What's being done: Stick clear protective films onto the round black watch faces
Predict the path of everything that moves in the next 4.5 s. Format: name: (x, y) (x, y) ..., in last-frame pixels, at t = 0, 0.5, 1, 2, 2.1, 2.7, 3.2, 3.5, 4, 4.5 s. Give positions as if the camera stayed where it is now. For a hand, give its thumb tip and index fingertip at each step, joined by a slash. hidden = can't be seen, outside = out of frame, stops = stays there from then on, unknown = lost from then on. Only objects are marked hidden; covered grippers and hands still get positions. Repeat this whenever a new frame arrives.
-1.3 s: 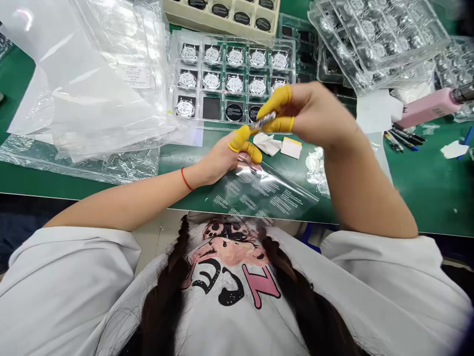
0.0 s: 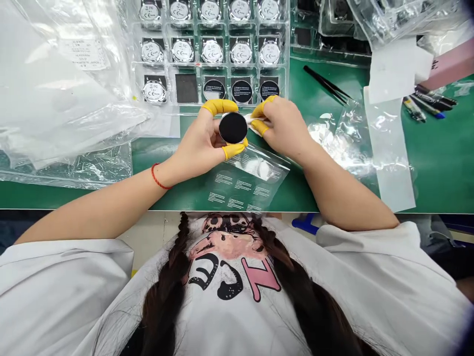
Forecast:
round black watch face: (233, 128) (230, 126) (235, 127) (204, 73) (216, 90) (221, 96) (243, 133) stops
small white wiping cloth: (253, 124) (235, 122) (226, 138) (243, 100) stops
clear backing sheet of printed films: (247, 181) (247, 181) (247, 181) (247, 181) (247, 181) (245, 149) (248, 173) stops
left hand: (245, 146)/(238, 112) (245, 145)/(238, 113) (247, 145)/(239, 111) (221, 136)/(196, 51) (227, 147)/(201, 60) (234, 137)/(220, 77) (254, 159)/(247, 117) stops
right hand: (254, 121)/(250, 119) (234, 129)/(228, 129) (232, 135)/(222, 132) (274, 108)/(278, 84) (275, 105)/(275, 89) (287, 105)/(296, 103) (236, 119)/(251, 126) (240, 117)/(251, 124) stops

